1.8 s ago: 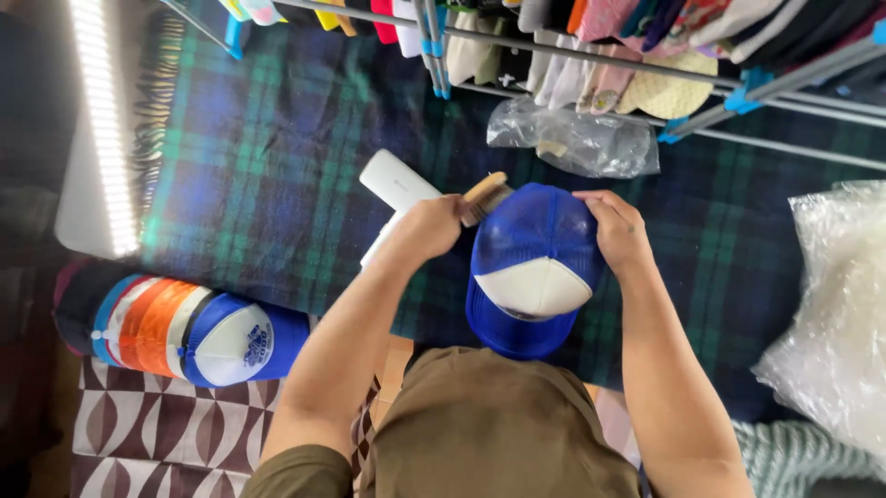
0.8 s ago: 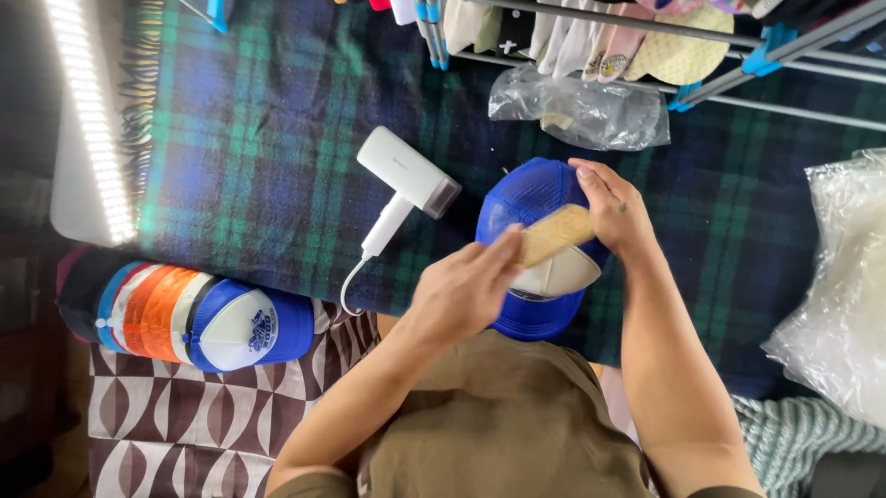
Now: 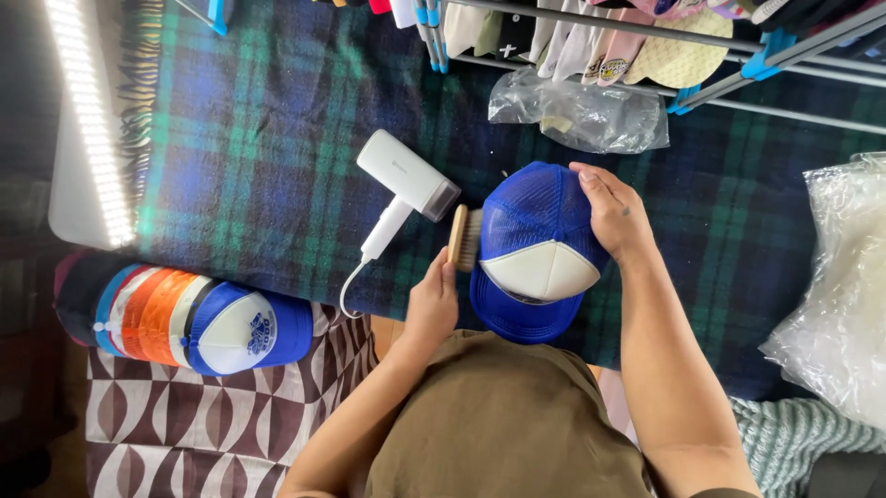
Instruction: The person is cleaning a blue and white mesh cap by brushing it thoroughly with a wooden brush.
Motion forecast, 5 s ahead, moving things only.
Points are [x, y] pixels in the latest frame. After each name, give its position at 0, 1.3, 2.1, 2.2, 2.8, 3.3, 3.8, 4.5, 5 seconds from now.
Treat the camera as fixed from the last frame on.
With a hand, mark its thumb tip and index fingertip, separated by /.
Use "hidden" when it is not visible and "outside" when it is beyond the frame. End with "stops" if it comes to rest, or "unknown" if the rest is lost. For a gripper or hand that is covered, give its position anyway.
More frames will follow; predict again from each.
wooden brush: [462, 238] [546, 152] [485, 207] [466, 229] [558, 239] [547, 217] [553, 228] [475, 200] [499, 195]
left hand: [451, 264]/[447, 245] [519, 146]/[517, 157] [461, 239]/[458, 214] [456, 257]/[455, 236] [519, 270]/[522, 232] [515, 256]/[513, 221] [518, 256]/[521, 220] [451, 221]/[451, 207] [507, 250]/[489, 232]
right hand: [585, 172]/[570, 164] [609, 175]/[587, 171] [602, 175]/[582, 174] [603, 174]/[583, 173] [605, 170]/[585, 170] [604, 178]/[585, 176] [606, 170]/[587, 171] [604, 176]/[583, 174] [508, 284]/[529, 242]

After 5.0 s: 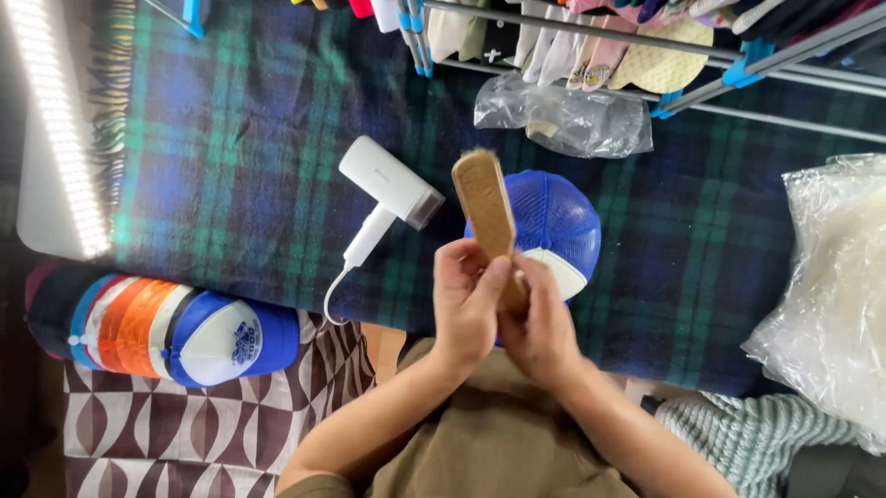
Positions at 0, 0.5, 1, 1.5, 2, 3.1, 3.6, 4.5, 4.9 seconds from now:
wooden brush: [486, 208] [535, 176] [551, 166] [571, 166] [641, 206] [529, 305] [468, 316] [632, 327] [618, 307]
left hand: [495, 262]/[476, 244] [510, 279]/[490, 235] [506, 279]/[492, 236] [498, 279]/[493, 237] [499, 282]/[492, 241] [462, 284]/[466, 273] [439, 269]/[463, 289] [460, 279]/[468, 284] [460, 278]/[467, 282]
right hand: [497, 296]/[517, 254] [588, 197]/[575, 174] [605, 177]/[590, 162] [621, 176]/[605, 167] [629, 263]/[626, 240] [554, 359]/[564, 329] [504, 353]/[503, 339] [637, 365]/[646, 367] [620, 345]/[631, 340]

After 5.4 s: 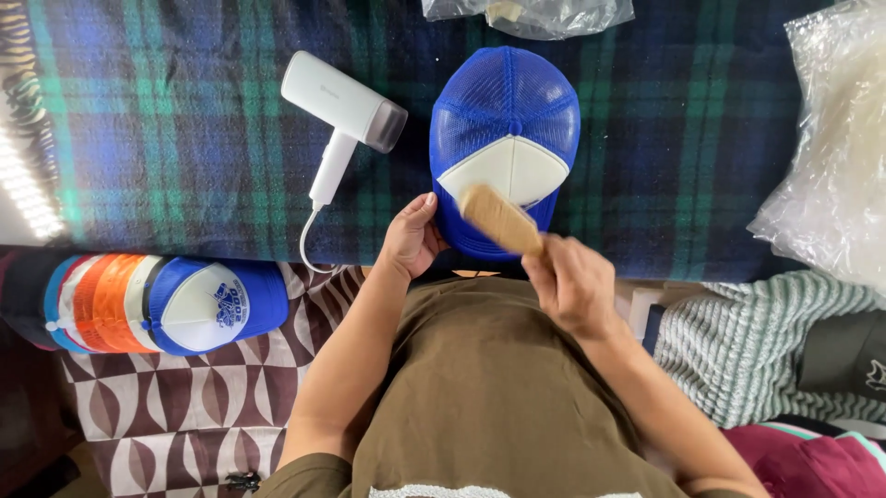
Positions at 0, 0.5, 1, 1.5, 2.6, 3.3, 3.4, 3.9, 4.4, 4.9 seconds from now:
wooden brush: [500, 220] [622, 173] [619, 180] [548, 230] [580, 208] [445, 198] [418, 192] [396, 191] [422, 208] [481, 221]
left hand: [432, 195]/[441, 200] [433, 195]/[442, 199] [430, 195]/[438, 198] [432, 194]/[441, 198] [432, 198]/[441, 201] [450, 229]/[453, 217] [421, 229]/[410, 201] [400, 220]/[382, 203] [411, 230]/[402, 208] [449, 243]/[459, 213]
right hand: [522, 258]/[534, 249] [618, 223]/[627, 219] [641, 208]/[655, 189] [567, 249]/[581, 240] [592, 231]/[603, 227] [476, 259]/[476, 246] [542, 192]/[542, 201] [526, 85]/[514, 66] stops

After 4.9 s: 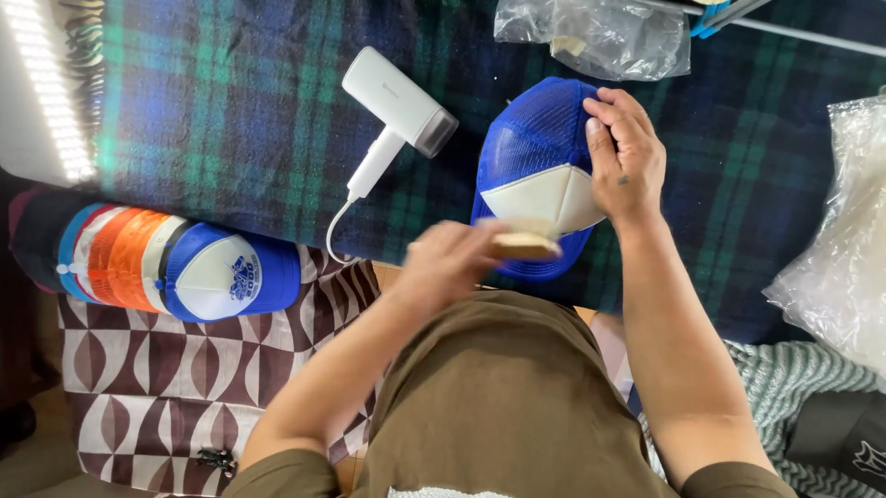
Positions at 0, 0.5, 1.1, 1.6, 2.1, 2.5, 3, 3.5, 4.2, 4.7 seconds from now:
wooden brush: [522, 242] [528, 239] [497, 252] [403, 200] [467, 244] [495, 241] [510, 256] [623, 244] [550, 253] [600, 191]
left hand: [485, 257]/[504, 231] [499, 261]/[501, 228] [461, 274]/[481, 245] [405, 230]/[381, 205] [451, 255]/[451, 251] [439, 219]/[481, 232] [469, 226]/[475, 231] stops
right hand: [594, 122]/[589, 102] [592, 121]/[587, 101] [592, 123]/[587, 102] [599, 121]/[599, 100] [500, 295]/[503, 260] [515, 274]/[538, 279] [534, 282]/[556, 282] [626, 277]/[637, 289] [578, 273]/[604, 267] [622, 235]/[636, 236]

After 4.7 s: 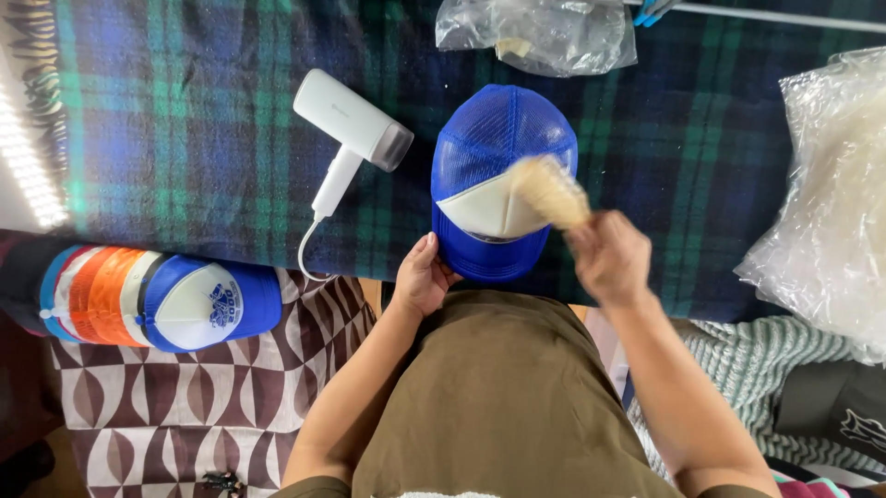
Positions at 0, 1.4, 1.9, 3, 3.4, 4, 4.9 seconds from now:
wooden brush: [550, 192] [601, 141] [531, 153] [600, 183] [570, 118] [525, 130] [468, 80]
left hand: [432, 235]/[441, 241] [459, 97]/[470, 86] [467, 94]/[481, 89] [456, 95]/[473, 91] [456, 94]/[475, 90] [531, 206]/[506, 143] [448, 73]/[444, 74]
right hand: [573, 234]/[589, 234] [616, 177]/[597, 205] [568, 194]/[581, 211] [611, 230]/[595, 252] [596, 154]/[586, 174] [519, 207]/[537, 196] [527, 206]/[530, 195]

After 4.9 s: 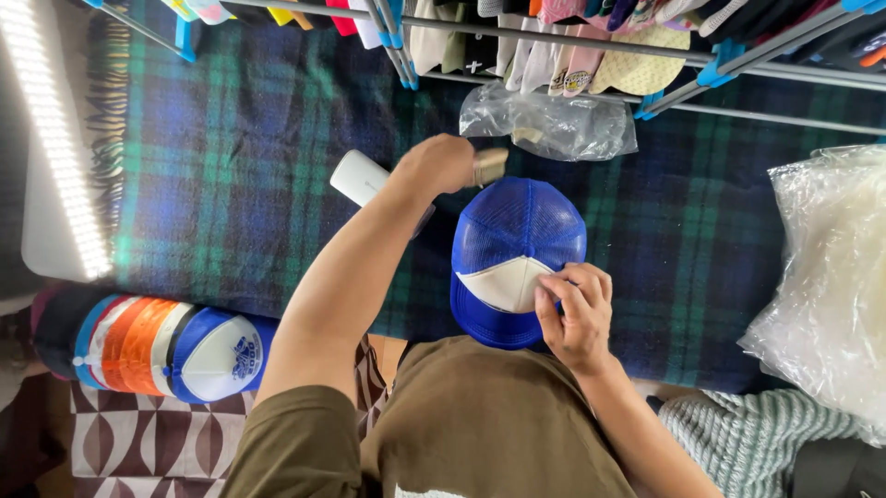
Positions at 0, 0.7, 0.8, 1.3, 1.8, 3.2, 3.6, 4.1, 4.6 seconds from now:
wooden brush: [486, 166] [463, 180] [476, 152] [464, 187] [448, 224] [499, 172] [452, 199] [432, 262] [471, 250]
left hand: [469, 161]/[465, 159] [441, 185]/[437, 181] [459, 176]/[456, 146] [446, 199]/[448, 195] [435, 253]/[429, 229] [473, 197]/[476, 165] [439, 213]/[438, 208] [424, 283]/[417, 267] [449, 290]/[443, 263]
right hand: [541, 288]/[543, 278] [558, 261]/[559, 258] [563, 257]/[568, 252] [565, 232]/[569, 211] [564, 233]/[573, 205] [581, 235]/[579, 205] stops

